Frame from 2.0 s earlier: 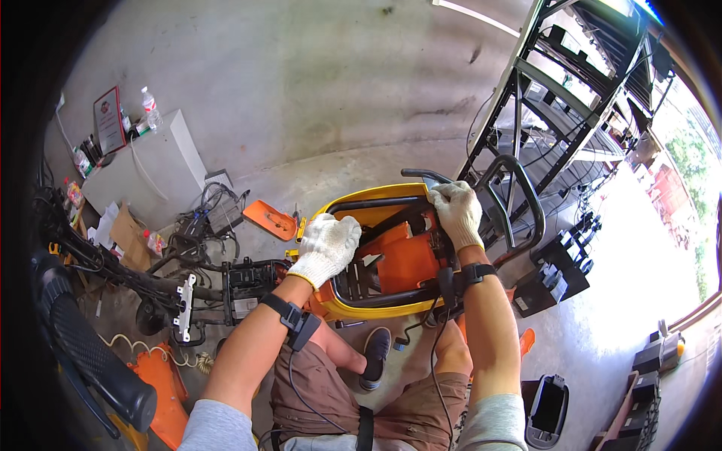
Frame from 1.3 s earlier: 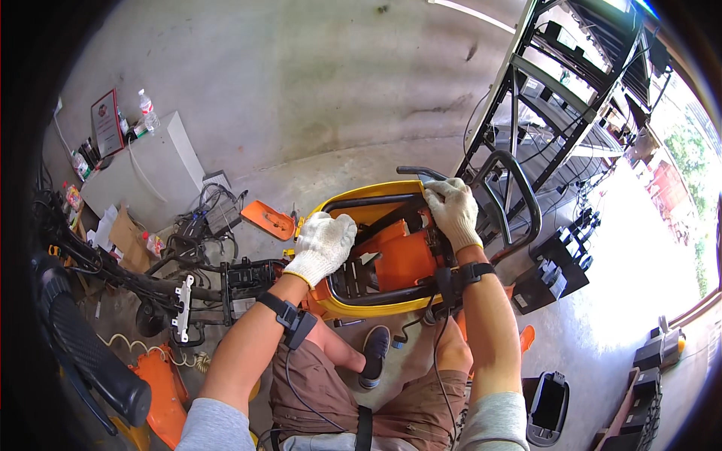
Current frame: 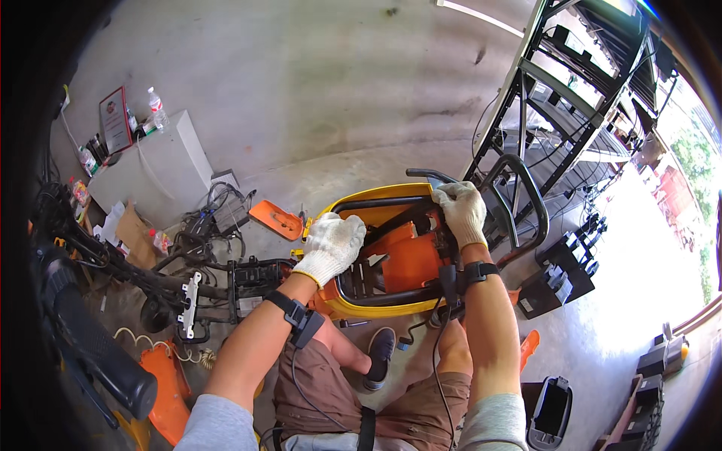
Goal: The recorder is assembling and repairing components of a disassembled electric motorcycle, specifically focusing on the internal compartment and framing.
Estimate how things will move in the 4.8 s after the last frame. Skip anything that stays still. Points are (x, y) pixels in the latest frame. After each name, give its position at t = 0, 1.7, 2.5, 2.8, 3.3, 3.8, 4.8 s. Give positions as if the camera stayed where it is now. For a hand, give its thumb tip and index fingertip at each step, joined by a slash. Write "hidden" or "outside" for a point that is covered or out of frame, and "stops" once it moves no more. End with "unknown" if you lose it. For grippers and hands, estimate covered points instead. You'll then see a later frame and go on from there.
left hand: (361, 231)/(354, 230) (354, 218)/(350, 226) (354, 223)/(349, 225) (337, 241)/(343, 238) (370, 283)/(376, 270) (384, 284)/(373, 288) (387, 287)/(370, 293)
right hand: (437, 194)/(441, 190) (396, 283)/(404, 290) (398, 283)/(403, 289) (399, 281)/(405, 288) (443, 331)/(442, 324) (425, 395)/(425, 395) (424, 388)/(423, 391)

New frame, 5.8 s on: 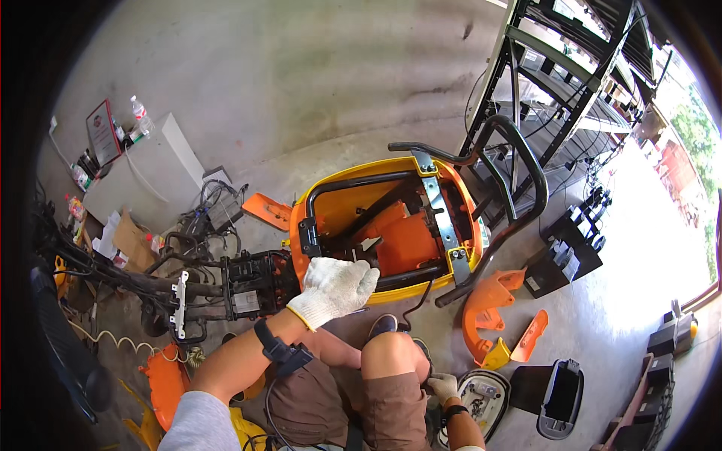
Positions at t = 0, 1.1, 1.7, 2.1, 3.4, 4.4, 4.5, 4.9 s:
left hand: (374, 273)/(356, 281) (373, 272)/(355, 280) (371, 272)/(354, 281) (370, 269)/(354, 279) (360, 260)/(347, 260) (336, 245)/(319, 249) stops
right hand: (428, 379)/(426, 378) (427, 378)/(426, 377) (426, 381)/(424, 380) (430, 375)/(428, 376) (469, 393)/(467, 394) (453, 421)/(454, 422) (452, 420)/(453, 421) (451, 418)/(456, 416)

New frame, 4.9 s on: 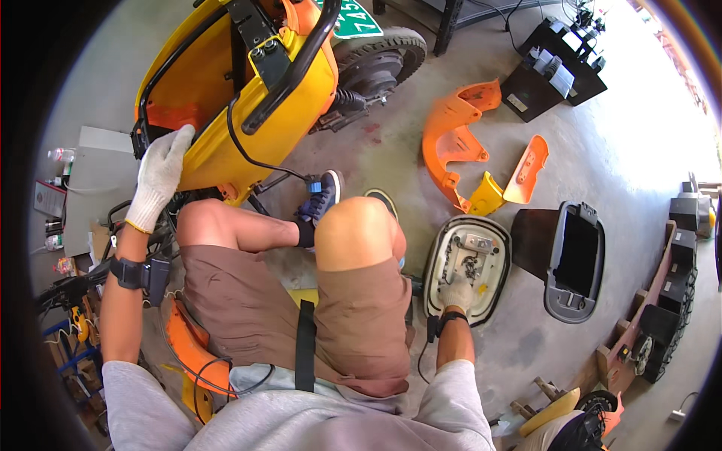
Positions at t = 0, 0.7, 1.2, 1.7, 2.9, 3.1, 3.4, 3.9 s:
small metal wrench: hidden hidden (445, 202) hidden (241, 73) (236, 82) (218, 90) (203, 113)
black scooter handlebar: (70, 291) (70, 291) (70, 291) (70, 291) (70, 291) (56, 316) (49, 304) hidden
left hand: (185, 128)/(185, 141) (202, 127)/(200, 136) (219, 114)/(227, 129) (224, 118)/(233, 120) unknown
right hand: (447, 283)/(453, 279) (469, 261)/(469, 252) (440, 223)/(432, 216) (251, 44)/(265, 28) (245, 79)/(268, 73) (241, 85)/(270, 80) (225, 98)/(254, 89) (215, 116)/(238, 105)

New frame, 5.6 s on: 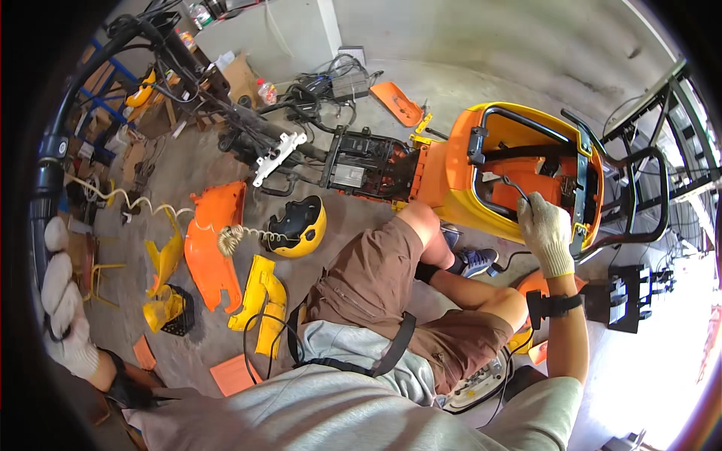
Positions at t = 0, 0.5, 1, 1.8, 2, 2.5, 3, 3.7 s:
small metal wrench: (517, 188) (516, 191) (517, 188) (586, 250) (584, 249) (563, 236) (587, 253) (578, 249)
right hand: (521, 202)/(530, 209) (521, 203)/(529, 210) (521, 201)/(529, 209) (591, 263)/(578, 272) (590, 253)/(584, 270) (563, 236)/(547, 233) (595, 264)/(574, 281) (580, 257)/(560, 277)

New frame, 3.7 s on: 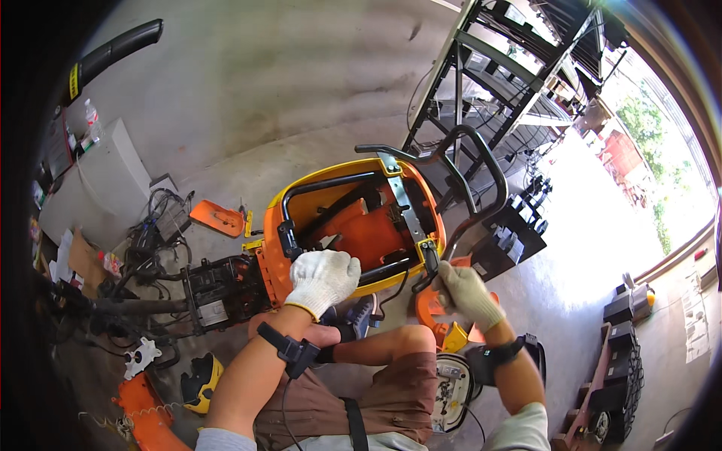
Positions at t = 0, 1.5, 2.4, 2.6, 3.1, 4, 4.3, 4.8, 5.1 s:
small metal wrench: (435, 256) (434, 249) (429, 238) (424, 236) (419, 239) (431, 246) stops
right hand: (441, 261)/(437, 288) (439, 252)/(449, 274) (430, 245)/(426, 235) stops

